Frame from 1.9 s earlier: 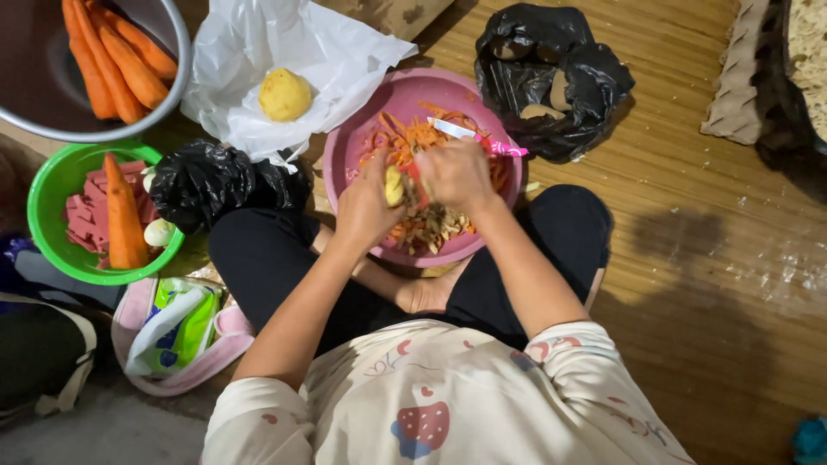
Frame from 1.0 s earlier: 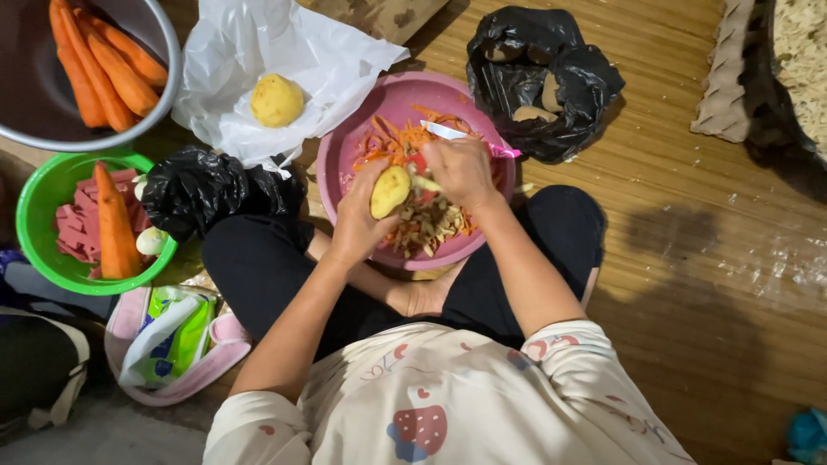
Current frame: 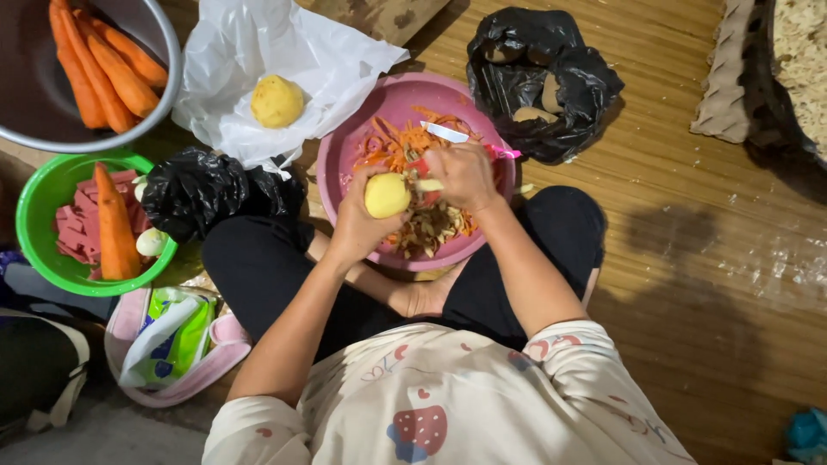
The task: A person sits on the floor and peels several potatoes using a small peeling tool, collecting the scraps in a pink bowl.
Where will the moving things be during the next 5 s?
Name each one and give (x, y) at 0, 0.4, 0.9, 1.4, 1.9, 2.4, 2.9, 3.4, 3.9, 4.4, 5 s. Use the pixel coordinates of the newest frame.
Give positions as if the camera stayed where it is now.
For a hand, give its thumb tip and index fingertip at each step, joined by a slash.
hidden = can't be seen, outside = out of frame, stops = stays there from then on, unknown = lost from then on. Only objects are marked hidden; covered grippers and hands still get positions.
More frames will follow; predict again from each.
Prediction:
small peeled potato: (386, 195) (387, 199) (383, 201) (384, 200) (381, 200) (382, 203) (378, 195) (274, 115) (237, 100) (232, 113) (232, 113)
red vegetable peeler: (423, 171) (419, 180) (412, 182) (425, 172) (438, 161) (419, 163) (402, 184) (420, 183) (414, 169) hidden hidden
left hand: (412, 215)/(386, 165) (410, 223)/(390, 175) (400, 220)/(387, 173) (405, 232)/(385, 174) (401, 232)/(382, 172) (398, 231)/(388, 174) (378, 180)/(391, 190) (303, 129)/(258, 102) (256, 102)/(222, 87) (532, 92)/(529, 91) (546, 72)/(520, 63)
right hand: (427, 161)/(444, 173) (421, 163)/(432, 181) (412, 165)/(425, 179) (427, 157)/(439, 178) (442, 146)/(459, 159) (421, 160)/(437, 169) (405, 169)/(424, 179) (409, 175)/(431, 190) (403, 174)/(424, 164) (412, 182)/(421, 187) (430, 178)/(436, 181)

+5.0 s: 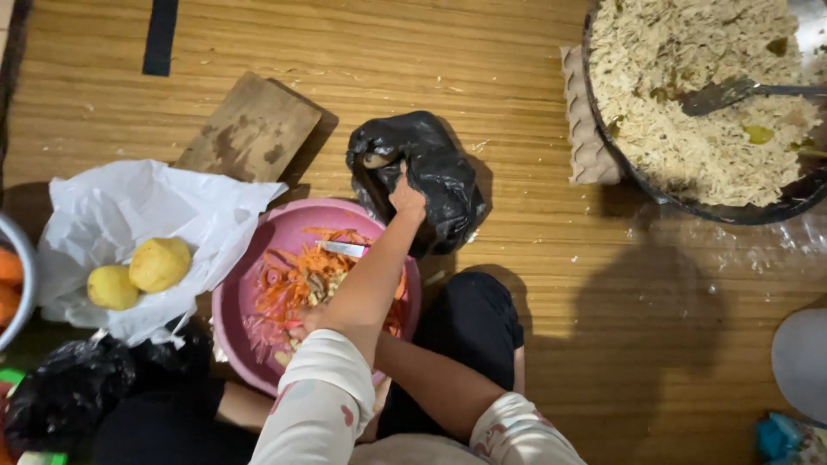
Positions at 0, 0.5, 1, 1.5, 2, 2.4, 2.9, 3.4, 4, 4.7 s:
large potato: hidden (327, 230) (279, 341) (294, 343) (305, 343) (301, 352) (309, 343) (293, 348) (291, 341) (287, 345)
red vegetable peeler: hidden (323, 316) (344, 304) (348, 300) (326, 323) (289, 344) (332, 302) (310, 319) (310, 323) (310, 312)
left hand: (428, 171)/(404, 163) (355, 258)/(299, 199) (306, 362)/(254, 328) (316, 368)/(274, 331) (315, 369)/(289, 322) (320, 368)/(291, 326) (317, 368)/(294, 326) (309, 375)/(285, 326) (308, 363)/(279, 319) (308, 367)/(278, 318)
right hand: (348, 290)/(356, 290) (327, 324)/(340, 322) (340, 314)/(352, 298) (342, 296)/(356, 285) (322, 311)/(344, 312) (283, 336)/(309, 331) (328, 298)/(350, 297) (304, 309)/(330, 315) (306, 314)/(331, 316) (304, 303)/(333, 305)

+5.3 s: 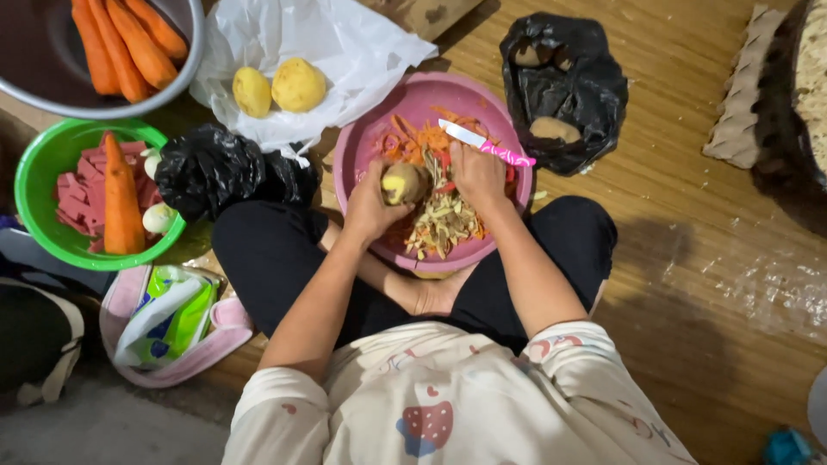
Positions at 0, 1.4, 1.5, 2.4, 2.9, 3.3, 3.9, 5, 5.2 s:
large potato: (402, 185) (414, 198) (416, 196) (419, 184) (419, 190) (417, 191) (430, 181) (422, 195) (421, 194)
red vegetable peeler: (447, 168) (429, 189) (434, 184) (443, 173) (466, 165) (458, 164) (460, 163) (441, 179) (443, 173)
left hand: (416, 208)/(395, 164) (426, 221)/(419, 169) (426, 219)/(419, 166) (421, 211)/(400, 174) (427, 218)/(414, 167) (426, 221)/(413, 167) (447, 212)/(430, 154) (429, 216)/(424, 168) (424, 219)/(422, 169)
right hand: (450, 150)/(461, 168) (430, 166)/(444, 181) (434, 162)/(446, 175) (450, 157)/(460, 173) (473, 140)/(481, 157) (459, 156)/(466, 175) (468, 138)/(472, 154) (442, 159)/(455, 171) (448, 159)/(458, 170)

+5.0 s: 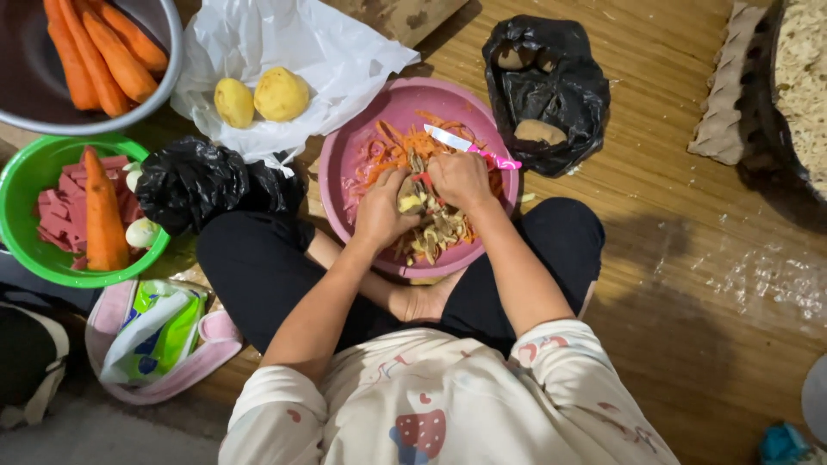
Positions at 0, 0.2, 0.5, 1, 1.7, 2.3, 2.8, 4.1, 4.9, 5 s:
large potato: (410, 199) (407, 198) (404, 190) (402, 203) (400, 203) (392, 205) (399, 194) (398, 203) (385, 183) (390, 186)
red vegetable peeler: (428, 182) (430, 176) (439, 167) (414, 189) (434, 177) (422, 182) (440, 171) (425, 175) (438, 176) (435, 182)
left hand: (417, 220)/(410, 172) (412, 223)/(408, 174) (419, 217)/(404, 165) (414, 222)/(392, 168) (410, 228)/(397, 175) (401, 231)/(387, 178) (408, 213)/(389, 168) (408, 233)/(398, 175) (407, 202)/(360, 156) (407, 207)/(377, 162)
right hand: (428, 163)/(443, 174) (435, 162)/(445, 172) (448, 150)/(458, 164) (416, 169)/(430, 181) (434, 158)/(444, 168) (419, 155)/(430, 172) (448, 156)/(456, 169) (427, 162)/(437, 168) (440, 149)/(435, 140) (435, 162)/(432, 150)

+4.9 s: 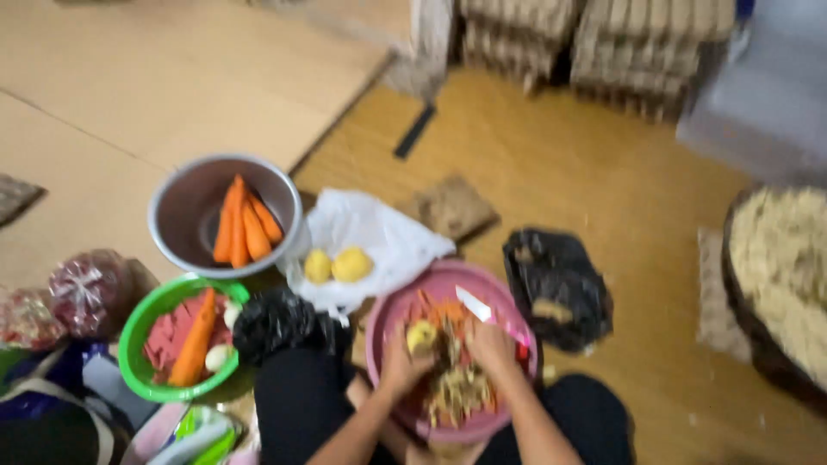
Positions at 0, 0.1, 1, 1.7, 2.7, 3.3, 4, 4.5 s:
large potato: (423, 340) (426, 343) (428, 347) (422, 359) stops
red vegetable peeler: (467, 340) (464, 345) (467, 345) (431, 357) (430, 356) (464, 330) (457, 335) (434, 351)
left hand: (439, 358)/(406, 315) (438, 363)/(418, 322) (439, 383)/(424, 316) (432, 387)/(425, 332) (438, 384)/(421, 327) (432, 393)/(414, 338) (431, 382)/(433, 328) (435, 386)/(431, 329)
right hand: (470, 317)/(466, 311) (465, 328)/(463, 318) (471, 334)/(477, 344) (434, 335)/(445, 351) (436, 340)/(446, 347) (473, 314)/(477, 337) (465, 321)/(468, 336) (435, 332)/(447, 346)

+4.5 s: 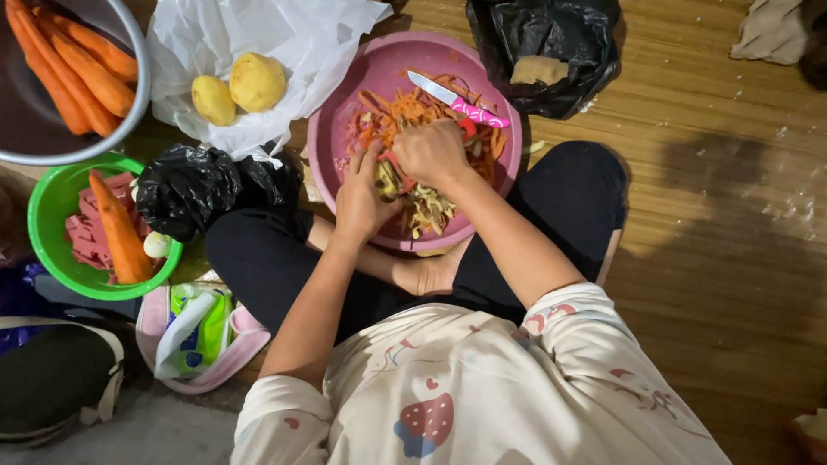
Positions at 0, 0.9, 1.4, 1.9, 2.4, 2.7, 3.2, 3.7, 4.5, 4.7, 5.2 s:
large potato: (386, 178) (387, 192) (382, 186) (374, 191) (379, 188) (378, 195) (379, 189) (376, 167) (378, 181) (383, 177) (374, 180)
red vegetable peeler: (397, 165) (421, 145) (414, 140) (431, 134) (422, 137) (390, 166) (402, 155) (419, 139) (387, 164) (407, 148) (404, 144)
left hand: (405, 205)/(382, 141) (406, 218)/(377, 163) (393, 211)/(365, 157) (386, 209)/(361, 164) (386, 206)/(364, 168) (386, 204)/(368, 166) (385, 211)/(373, 159) (390, 191)/(360, 137) (399, 202)/(369, 141) (399, 203)/(371, 143) (393, 206)/(359, 154)
right hand: (391, 142)/(412, 153) (423, 131)/(437, 146) (413, 127)/(426, 138) (436, 123)/(452, 130) (425, 127)/(445, 136) (388, 137)/(406, 161) (399, 136)/(415, 151) (427, 128)/(439, 137) (386, 143)/(406, 155) (407, 143)/(423, 150) (405, 138)/(423, 145)

